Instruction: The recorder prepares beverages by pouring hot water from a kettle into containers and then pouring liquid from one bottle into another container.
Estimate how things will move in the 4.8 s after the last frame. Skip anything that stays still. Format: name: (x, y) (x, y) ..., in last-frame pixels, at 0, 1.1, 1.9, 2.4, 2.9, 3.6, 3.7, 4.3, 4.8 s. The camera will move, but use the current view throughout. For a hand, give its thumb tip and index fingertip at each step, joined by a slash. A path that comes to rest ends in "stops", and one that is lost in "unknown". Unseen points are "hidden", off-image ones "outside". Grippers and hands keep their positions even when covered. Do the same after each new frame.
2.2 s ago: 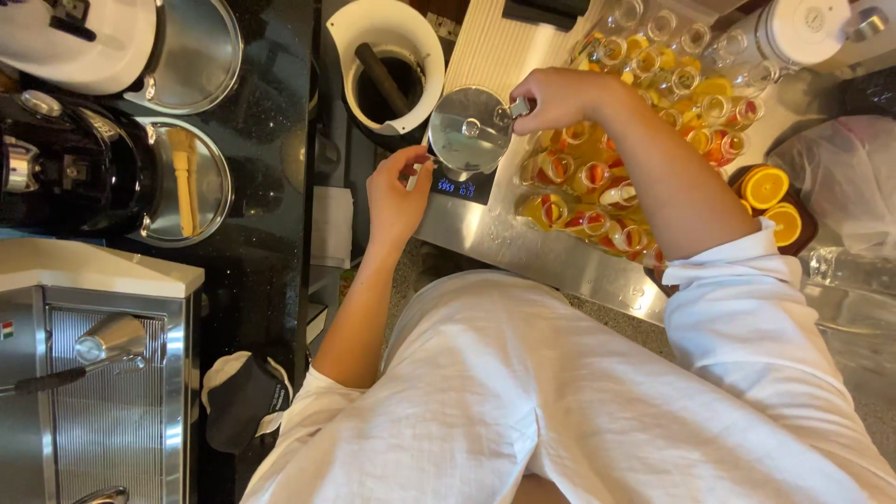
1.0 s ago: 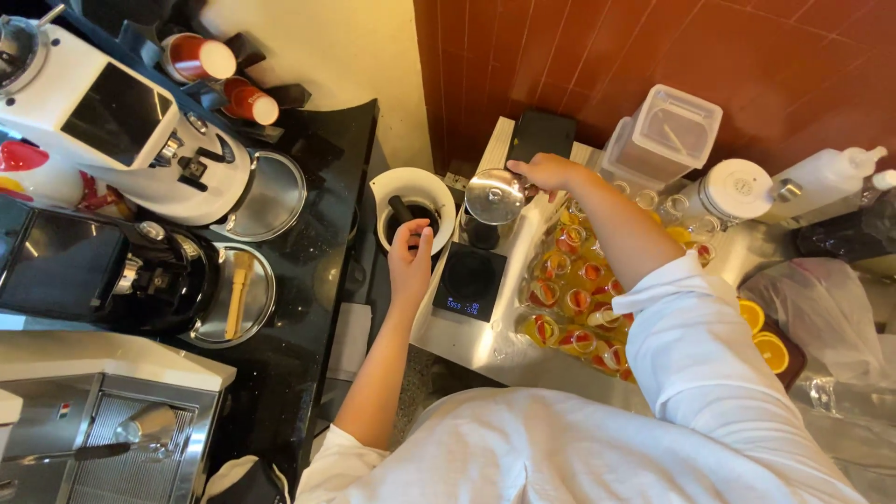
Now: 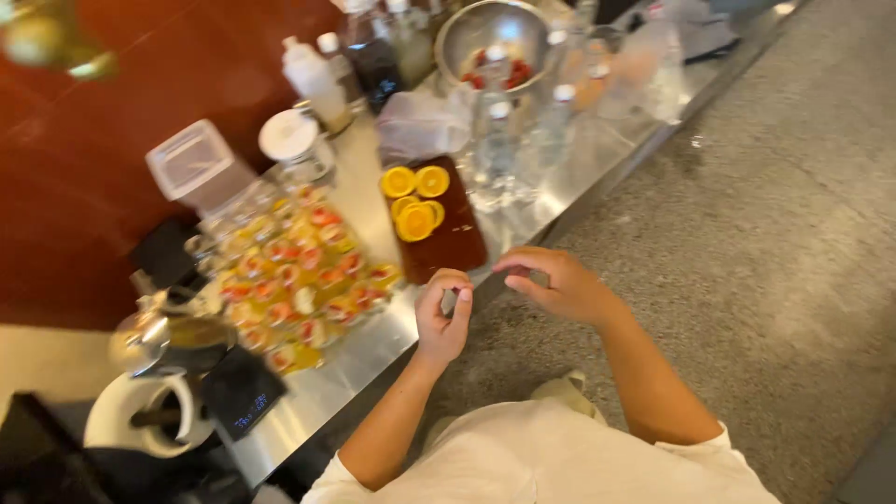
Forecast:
left hand: (465, 288)/(463, 288) outside outside outside outside outside outside outside outside
right hand: (507, 284)/(498, 270) outside outside outside outside outside outside outside outside

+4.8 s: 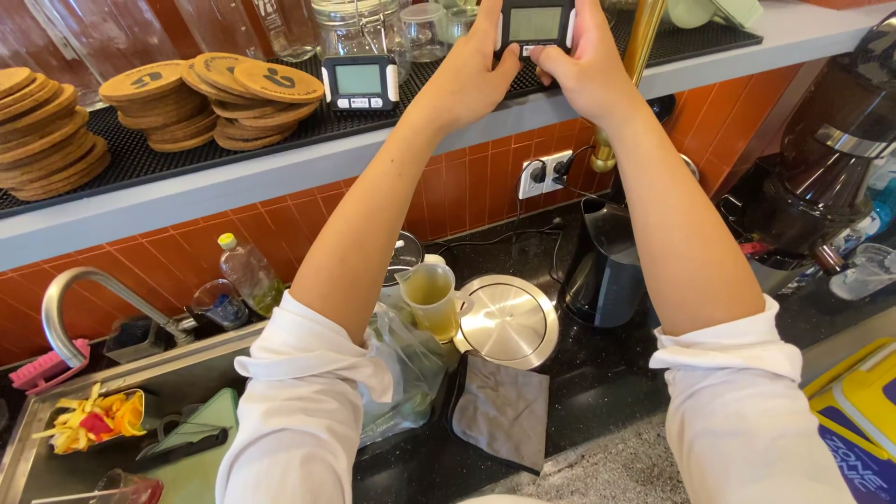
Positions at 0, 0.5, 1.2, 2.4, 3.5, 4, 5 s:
black digital timer: (535, 27) (529, 18) (517, 158) outside outside outside outside
left hand: (517, 45)/outside (515, 41)/outside (490, 176)/(477, 74) outside unknown
right hand: (534, 47)/outside (529, 40)/outside (515, 168)/(529, 115) outside outside outside outside

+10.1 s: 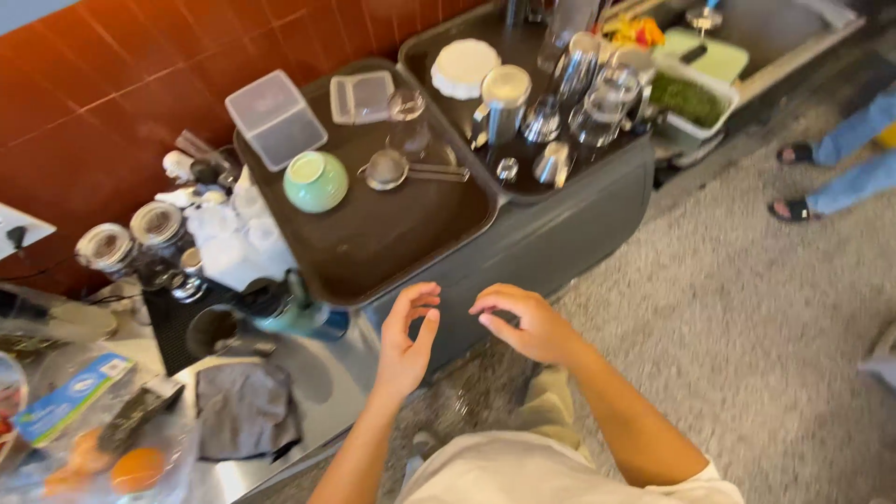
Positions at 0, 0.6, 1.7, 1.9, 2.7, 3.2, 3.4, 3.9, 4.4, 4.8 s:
clear glass pitcher: hidden hidden outside outside outside (789, 80) (808, 230) (748, 393) outside outside
round glass pitcher lid: hidden hidden hidden outside outside (787, 64) (863, 227) (797, 412) outside outside
left hand: (437, 313)/(434, 288) (631, 171)/(624, 149) outside outside outside (873, 36)/(817, 44) (861, 213)/(842, 222) (767, 408)/(764, 424) outside outside
right hand: (486, 318)/(479, 311) (677, 143)/(669, 141) outside outside outside (753, 38)/(740, 56) (772, 209)/(770, 202) (728, 386)/(718, 357) outside outside

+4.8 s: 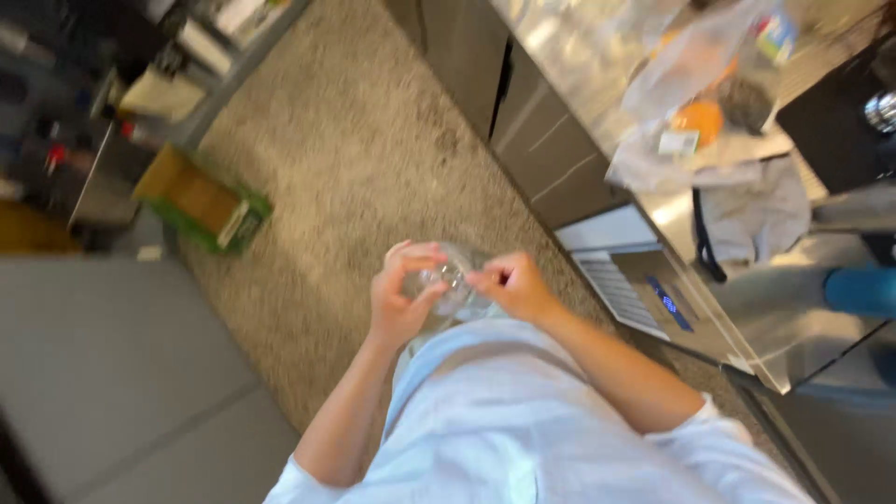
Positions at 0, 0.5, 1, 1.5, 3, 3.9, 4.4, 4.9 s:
clear glass pitcher: (456, 284) (426, 46) (568, 14) (625, 17) outside stops
round glass pitcher lid: (437, 276) outside outside outside (692, 102) (739, 99) (750, 70) (750, 70)
left hand: (440, 273)/(429, 258) outside outside outside (589, 88)/(577, 123) (576, 96)/(571, 119) outside outside
right hand: (470, 276)/(498, 290) (461, 76)/(470, 109) (576, 89)/(549, 108) (614, 86)/(595, 91) (641, 124)/(709, 157) (692, 143)/(758, 144) (653, 160)/(708, 182) outside

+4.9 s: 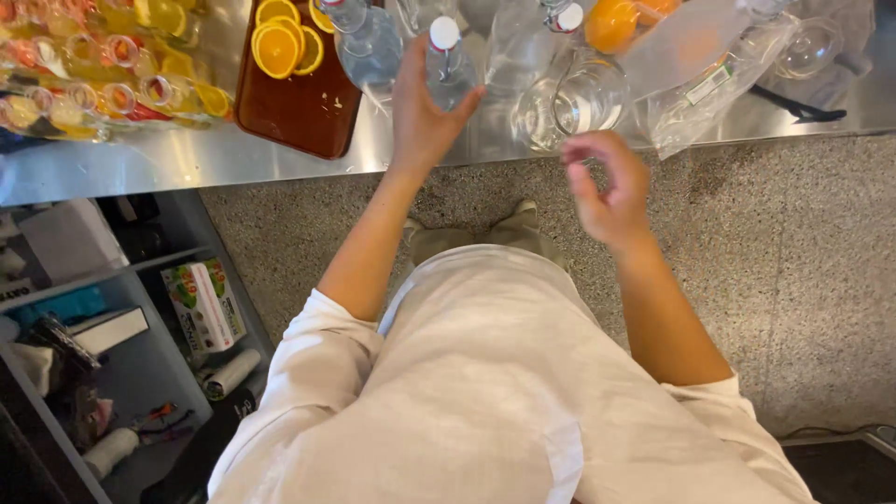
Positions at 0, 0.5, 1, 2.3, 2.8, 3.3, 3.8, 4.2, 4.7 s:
clear swing-top glass bottle: (449, 73) (425, 92) (407, 100) (673, 186) (696, 162) (735, 126) (706, 86) (669, 69) (651, 75)
left hand: (479, 92)/(430, 32) (455, 117)/(428, 65) (450, 133)/(414, 71) (615, 135)/(628, 143) (589, 105)/(638, 114) (566, 78)/(630, 79) (540, 73)/(620, 68) (525, 74)/(595, 68) (531, 75)/(599, 70)
right hand: (578, 159)/(580, 137) (420, 112)/(442, 56) (406, 94)/(421, 37) (636, 250)/(705, 198) (684, 231)/(758, 166) (716, 188)/(816, 118) (672, 140)/(763, 61) (607, 113)/(709, 36) (567, 137)/(616, 83)

